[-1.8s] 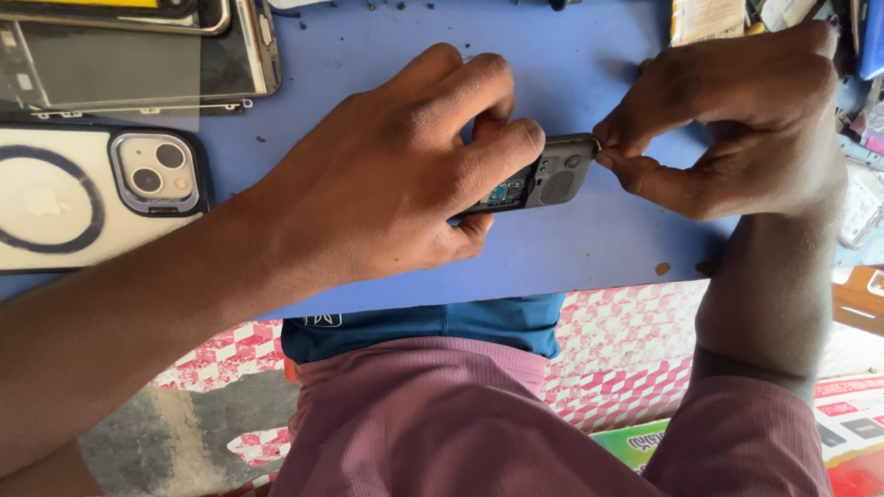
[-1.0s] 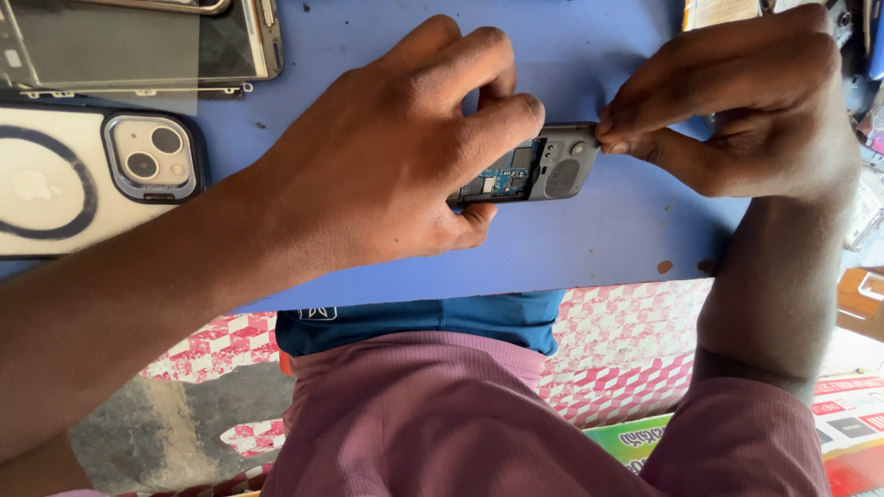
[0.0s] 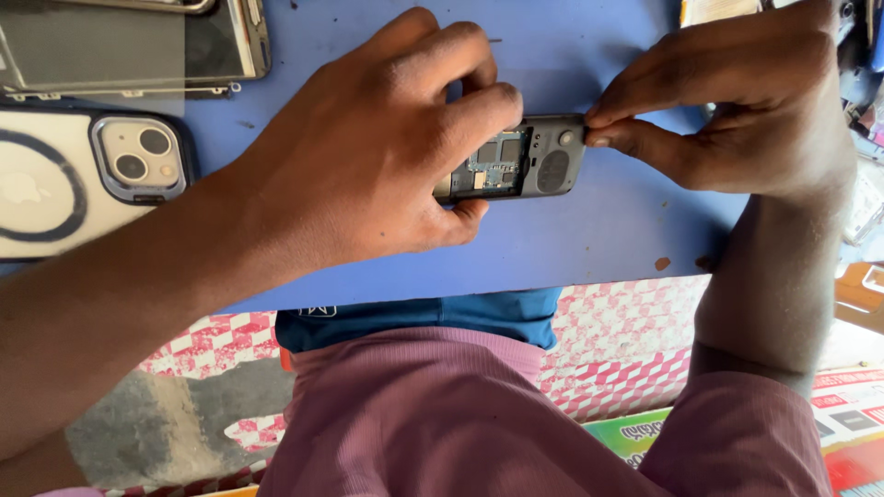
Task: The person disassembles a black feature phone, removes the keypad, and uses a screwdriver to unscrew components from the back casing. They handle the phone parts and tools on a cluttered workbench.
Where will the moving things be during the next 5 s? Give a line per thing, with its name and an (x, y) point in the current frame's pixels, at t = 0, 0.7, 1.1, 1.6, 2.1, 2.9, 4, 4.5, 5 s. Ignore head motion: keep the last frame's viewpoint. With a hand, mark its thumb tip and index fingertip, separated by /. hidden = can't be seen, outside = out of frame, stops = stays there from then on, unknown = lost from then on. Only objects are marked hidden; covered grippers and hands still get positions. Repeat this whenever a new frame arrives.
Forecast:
black feature phone with exposed circuit board: (490, 162) (492, 163) (505, 168) (466, 192) (455, 223) (521, 228) (539, 175) (535, 176) (522, 169)
left hand: (464, 203)/(495, 124) (471, 205)/(497, 123) (495, 217)/(521, 129) (448, 249)/(460, 166) (444, 255)/(442, 186) (473, 191)/(459, 154) (528, 237)/(553, 131) (527, 232)/(567, 125) (513, 218)/(555, 112)
right hand: (593, 133)/(608, 112) (602, 132)/(616, 107) outside (670, 71)/(689, 31) (588, 62)/(605, 36) (732, 271)/(761, 259) outside unknown

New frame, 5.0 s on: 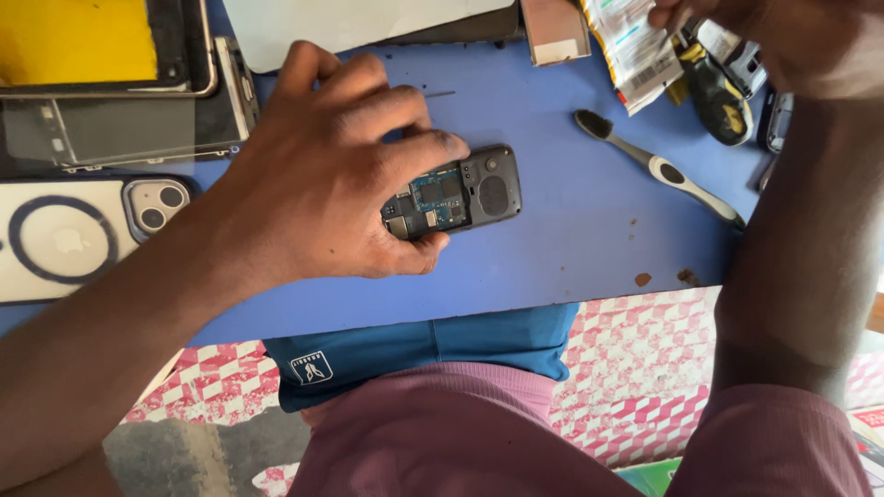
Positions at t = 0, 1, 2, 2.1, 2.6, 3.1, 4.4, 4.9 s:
black feature phone with exposed circuit board: (437, 199) (430, 183) stops
copper-colored precision screwdriver: hidden (531, 64) (527, 83) (519, 85) (528, 103) (525, 101) (515, 85) (521, 102)
left hand: (433, 242)/(449, 148) (422, 225)/(443, 132) (422, 225)/(436, 138) (425, 225)/(431, 141) (428, 222)/(427, 141) (425, 221)/(428, 139) stops
right hand: (676, 14)/(688, 13) (532, 89)/(548, 13) (522, 122)/(570, 49) (510, 124)/(560, 50) (507, 133)/(556, 76) (504, 129)/(552, 80) (510, 108)/(553, 55) (528, 113)/(547, 71)

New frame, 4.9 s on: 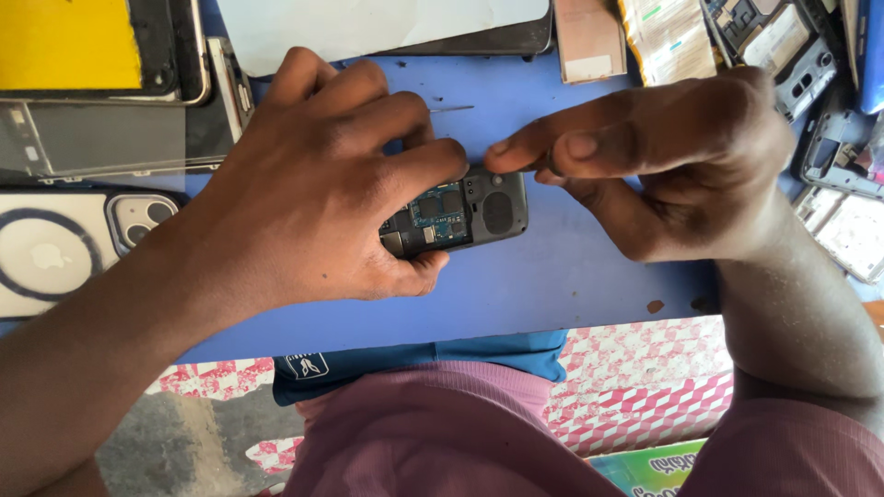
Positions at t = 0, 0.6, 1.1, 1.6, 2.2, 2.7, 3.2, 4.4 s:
copper-colored precision screwdriver: (544, 162) (560, 166) (556, 166) (558, 164) (560, 161) (553, 166) (551, 182) (560, 141)
right hand: (550, 166)/(577, 140) (547, 180)/(610, 147) (544, 183)/(594, 169) (557, 191)/(613, 171) (547, 174)/(605, 149) (550, 175)/(602, 165) (546, 183)/(577, 182) (530, 147)/(572, 162)

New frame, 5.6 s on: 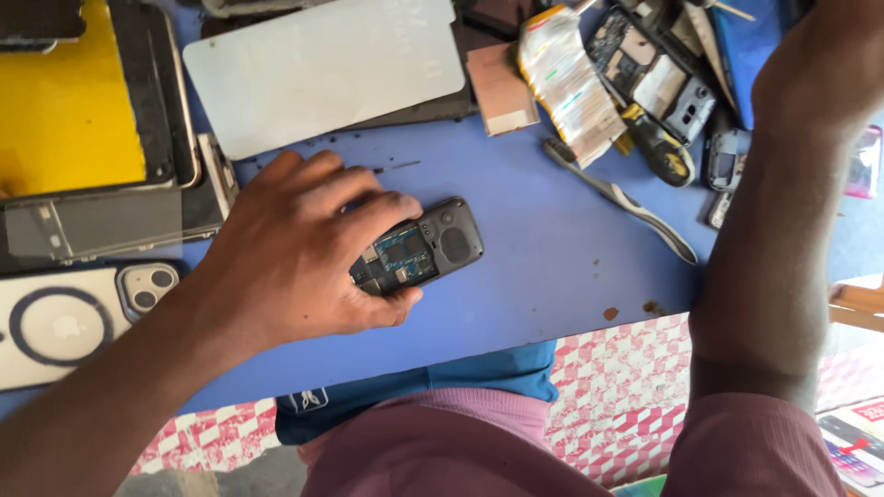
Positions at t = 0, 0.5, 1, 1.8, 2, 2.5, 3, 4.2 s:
black feature phone with exposed circuit board: (412, 251) (415, 250) (416, 278) (418, 282) (417, 284) (417, 284) (407, 265) (402, 253)
copper-colored precision screwdriver: hidden hidden (631, 21) (504, 147) (496, 147) (502, 139) (547, 146) (504, 187)
left hand: (411, 303)/(400, 211) (418, 305)/(403, 209) (407, 323)/(417, 243) (402, 334)/(419, 249) (402, 334)/(420, 249) (402, 335)/(418, 251) (408, 321)/(390, 226) (405, 314)/(378, 224)

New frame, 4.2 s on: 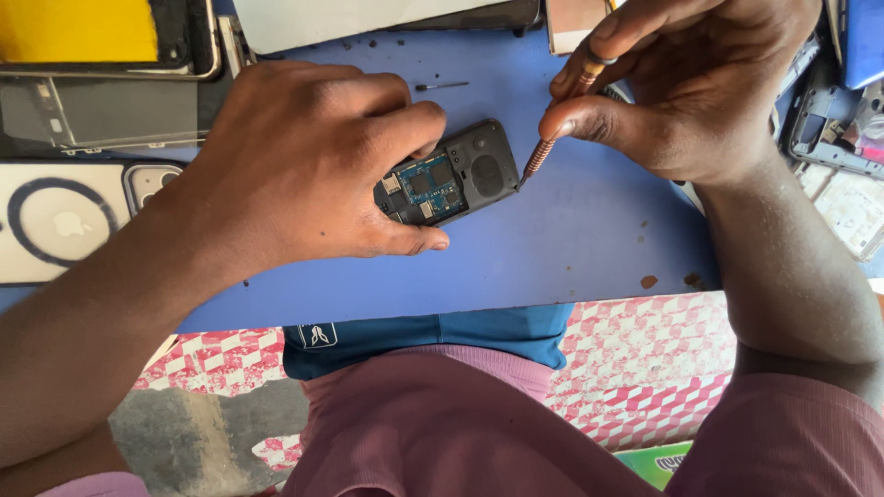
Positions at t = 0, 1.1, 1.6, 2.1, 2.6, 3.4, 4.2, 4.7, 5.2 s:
copper-colored precision screwdriver: (564, 116) (560, 111) (569, 102) (580, 101) (570, 105) (572, 145) (567, 177) (558, 171) (552, 173)
left hand: (431, 251)/(414, 145) (464, 250)/(505, 192) (452, 218)/(499, 185) (464, 223)/(490, 177) (464, 224)/(494, 175) (464, 225)/(490, 175) (458, 230)/(481, 169) (461, 237)/(474, 170) (461, 240)/(480, 168)
right hand: (568, 117)/(613, 57) (557, 117)/(607, 56) (571, 111)/(615, 58) (581, 111)/(624, 55) (571, 118)/(621, 59) (551, 163)/(623, 123) (548, 192)/(602, 166) (535, 197)/(598, 161) (544, 197)/(604, 148)

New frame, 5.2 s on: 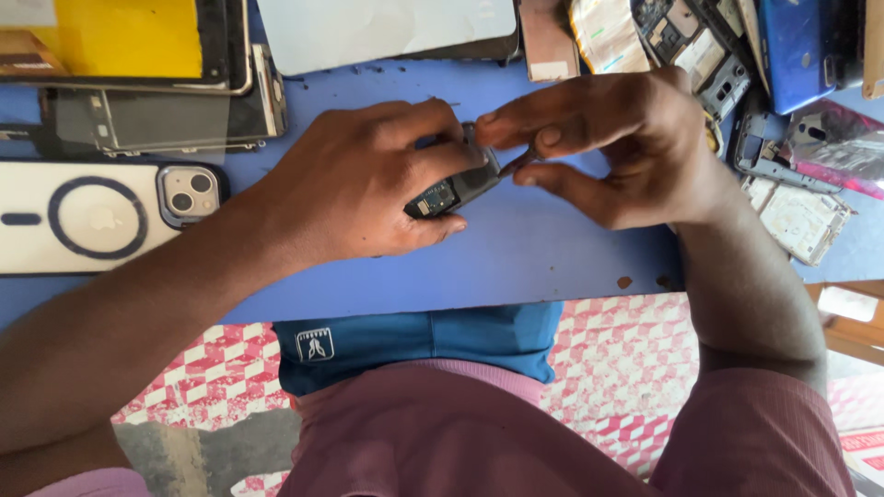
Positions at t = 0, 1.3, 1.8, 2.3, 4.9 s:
black feature phone with exposed circuit board: (437, 181) (435, 178) (435, 182) (433, 179) (401, 218)
copper-colored precision screwdriver: (525, 157) (529, 154) (530, 159) (532, 155) (449, 112)
left hand: (452, 228)/(468, 164) (453, 228)/(465, 162) (455, 226)/(464, 157) (458, 218)/(459, 156) (339, 64)/(306, 96)
right hand: (520, 180)/(563, 134) (515, 168)/(560, 126) (515, 183)/(551, 148) (518, 167)/(558, 142) (458, 118)/(508, 88)

